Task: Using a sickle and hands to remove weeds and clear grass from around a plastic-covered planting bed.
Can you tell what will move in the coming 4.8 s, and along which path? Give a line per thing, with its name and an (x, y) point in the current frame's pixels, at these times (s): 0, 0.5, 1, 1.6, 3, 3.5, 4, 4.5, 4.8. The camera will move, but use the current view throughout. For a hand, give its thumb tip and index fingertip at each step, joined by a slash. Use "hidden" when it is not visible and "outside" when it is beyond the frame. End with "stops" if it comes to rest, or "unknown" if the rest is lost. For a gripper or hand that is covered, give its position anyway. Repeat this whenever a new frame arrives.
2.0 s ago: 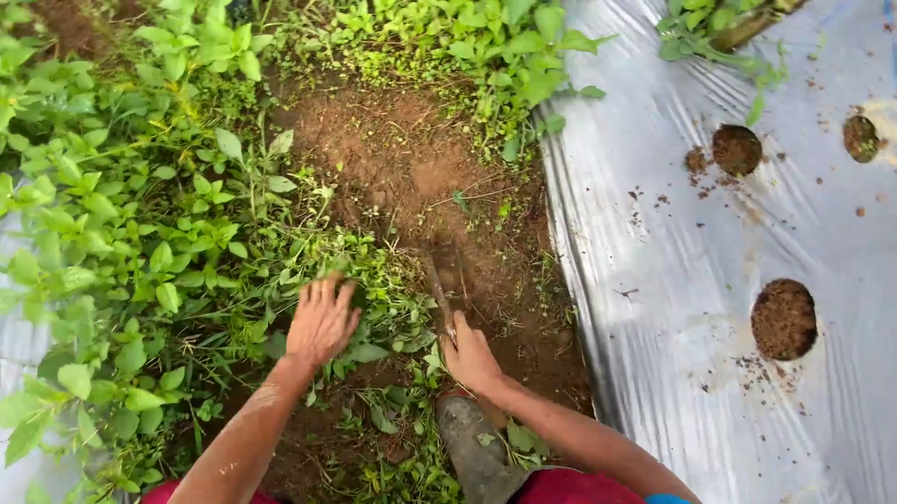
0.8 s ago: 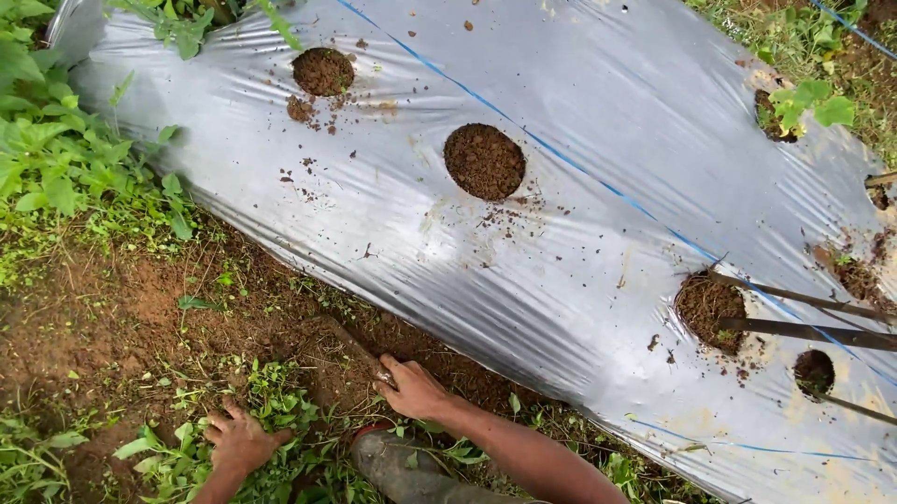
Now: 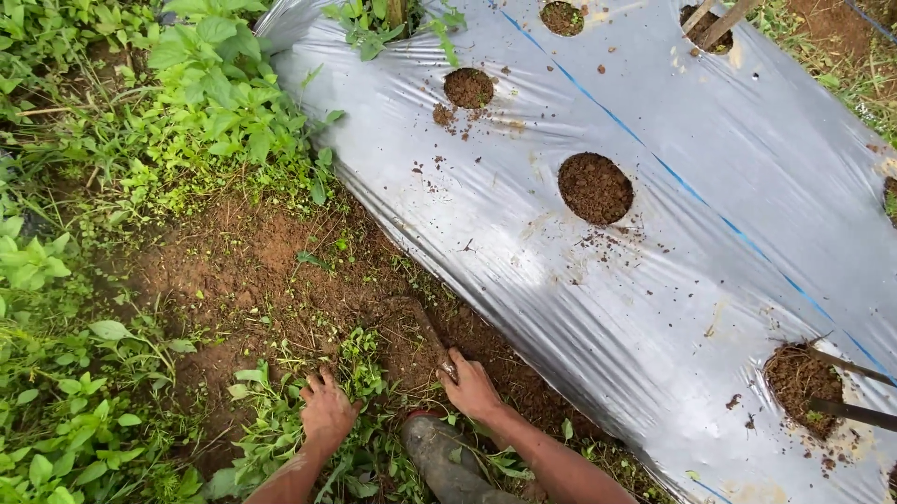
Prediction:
sickle with wooden handle: (430, 333) (430, 338) (434, 338) (435, 340) (474, 357) stops
bunch of weeds with soil on the roots: (325, 413) (326, 420) (324, 424) (314, 426) (388, 403) (460, 389) (504, 419) (491, 416) (492, 416)
left hand: (364, 403)/(323, 369) (362, 412)/(326, 380) (345, 418)/(329, 377) (324, 407)/(257, 424) (395, 385)/(379, 396) (468, 396)/(461, 421) (490, 441)/(445, 399) (464, 435)/(481, 395) (465, 422)/(479, 392)
right hand: (441, 376)/(441, 355) (436, 375)/(446, 349) (438, 373)/(450, 350) (438, 373)/(445, 362) (607, 332)/(602, 320) (586, 334)/(576, 323) (538, 408)/(539, 362) (517, 418)/(523, 369) (522, 418)/(530, 369)

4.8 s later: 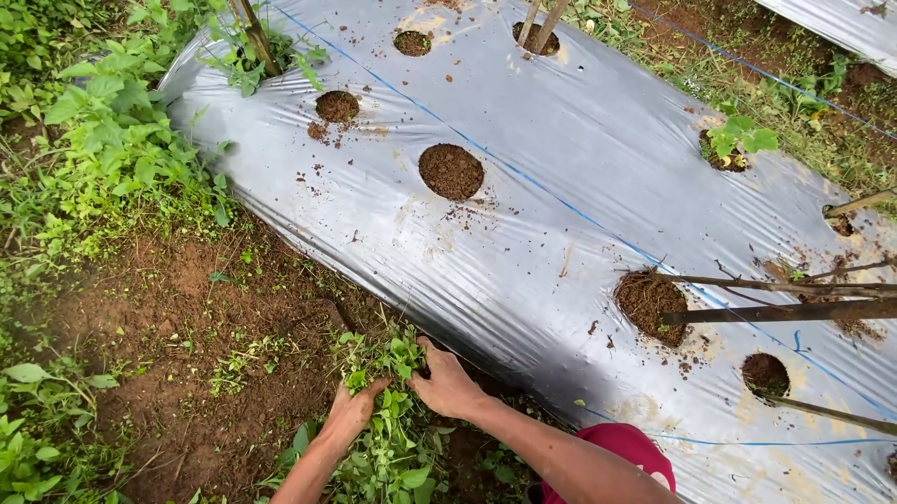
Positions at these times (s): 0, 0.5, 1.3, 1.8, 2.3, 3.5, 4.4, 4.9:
left hand: (357, 391)/(389, 375) (386, 390)/(388, 374) (392, 389)/(385, 375) (396, 379)/(353, 378) (339, 383)/(374, 355) (372, 374)/(369, 366) (358, 360)/(326, 365) (381, 397)/(349, 371)

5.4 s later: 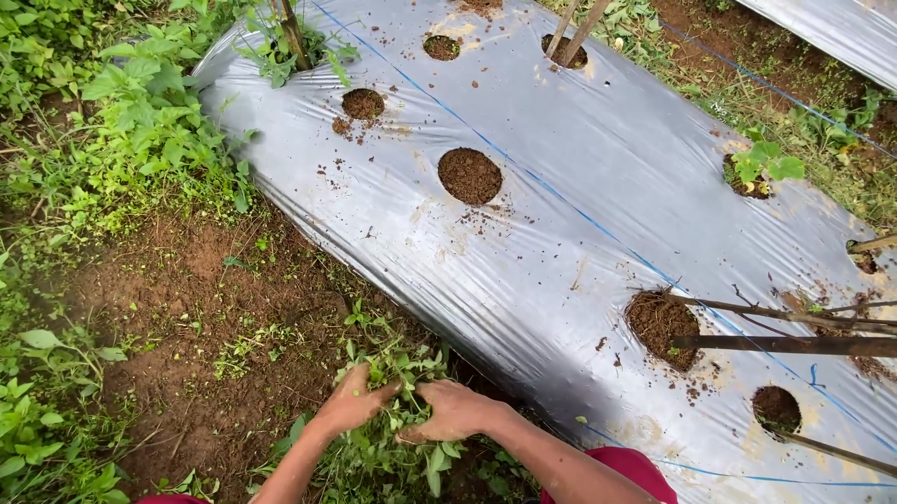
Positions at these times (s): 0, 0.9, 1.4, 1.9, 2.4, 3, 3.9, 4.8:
bunch of weeds with soil on the roots: (398, 389) (396, 367) (399, 365) (403, 362) (402, 362) (405, 365) (471, 392) (447, 383)
left hand: (401, 382)/(367, 358) (399, 377)/(367, 355) (399, 378)/(380, 350) (409, 395)/(390, 358) (409, 389)/(378, 356) (411, 407)/(400, 363) (472, 421)/(453, 383) (454, 406)/(420, 359)
right hand: (398, 438)/(417, 388) (414, 386)/(430, 336) (418, 382)/(429, 336) (421, 374)/(441, 332) (420, 373)/(435, 333) (400, 382)/(431, 346) (489, 434)/(495, 402) (471, 419)/(474, 392)

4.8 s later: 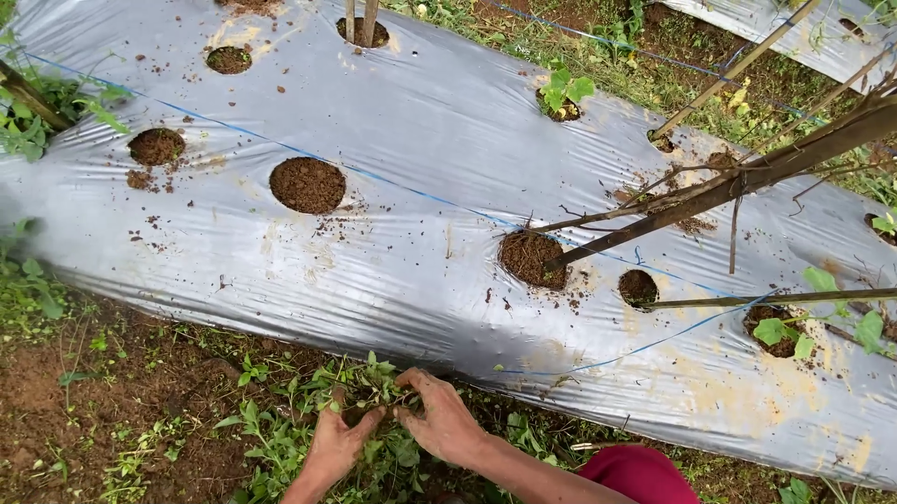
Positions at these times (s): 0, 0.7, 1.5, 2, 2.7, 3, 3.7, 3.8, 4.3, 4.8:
bunch of weeds with soil on the roots: (367, 392) (350, 415) (346, 399) (357, 419) (344, 399) (343, 397) (352, 384) (351, 381) (358, 395) (348, 390)
left hand: (382, 410)/(336, 381) (362, 441)/(337, 447) (355, 415)/(332, 392) (362, 451)/(340, 455) (356, 412)/(335, 392) (349, 411)/(336, 387) (359, 402)/(353, 384) (357, 402)/(354, 382) (374, 420)/(355, 389) (359, 402)/(354, 387)
right hand: (399, 415)/(393, 389) (379, 452)/(374, 416) (371, 421)/(365, 382) (385, 452)/(367, 421) (368, 424)/(362, 404) (362, 418)/(362, 390) (379, 384)/(373, 367) (386, 385)/(374, 366) (380, 352)/(386, 354) (362, 388)/(358, 381)

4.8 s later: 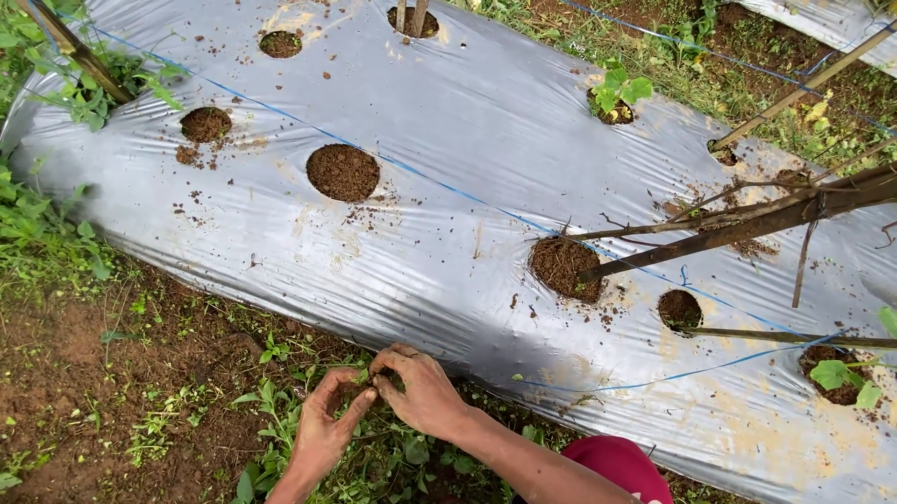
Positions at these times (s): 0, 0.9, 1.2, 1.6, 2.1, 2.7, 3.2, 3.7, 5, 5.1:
bunch of weeds with soil on the roots: (360, 381) (348, 397) (338, 382) (347, 387) (353, 391) (350, 387) (354, 387) (341, 389) (357, 392) (358, 392)
left hand: (370, 394)/(367, 378) (366, 396)/(359, 394) (339, 382)/(329, 380) (357, 383)/(350, 372) (356, 386)/(361, 395) (355, 383)/(353, 382) (357, 381)/(354, 388) (351, 379)/(345, 394) (353, 387)/(362, 406) (350, 391)/(354, 412)
right hand: (374, 381)/(371, 373) (412, 330)/(407, 330) (360, 398)/(358, 367) (366, 390)/(373, 364) (365, 389)/(367, 391) (363, 391)/(361, 369) (359, 391)/(353, 385) (362, 397)/(359, 380) (357, 398)/(362, 411) (352, 397)/(347, 406)

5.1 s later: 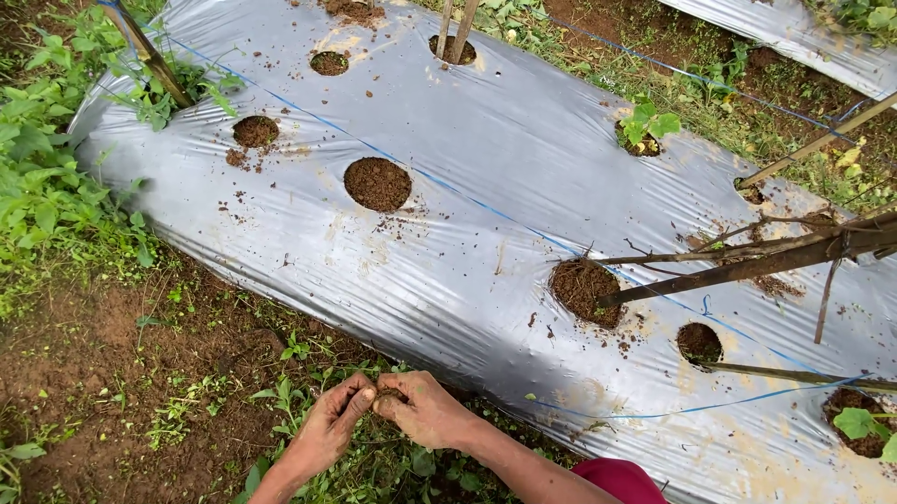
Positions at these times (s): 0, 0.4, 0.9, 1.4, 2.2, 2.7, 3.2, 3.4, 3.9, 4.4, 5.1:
bunch of weeds with soil on the roots: (376, 396) (371, 406) (375, 399) (371, 407) (365, 401) (334, 389) (370, 394) (365, 396) stops
left hand: (368, 394)/(369, 416) (367, 398)/(393, 392) (377, 392)/(390, 385) (376, 414)/(367, 424) (360, 400)/(369, 413) (331, 372)/(341, 386) (383, 411)/(385, 372) (378, 408)/(379, 386) (376, 404)/(377, 389) (370, 393)/(373, 386) (365, 389)/(369, 389)
right hand: (370, 400)/(364, 408) (369, 406)/(388, 420) (375, 407)/(378, 412) (382, 426)/(387, 422) (363, 401)/(374, 410) (414, 334)/(418, 339) (379, 387)/(369, 386) (377, 394)/(370, 398) (379, 392)/(382, 388) (379, 379)/(368, 360) (378, 385)/(374, 393)

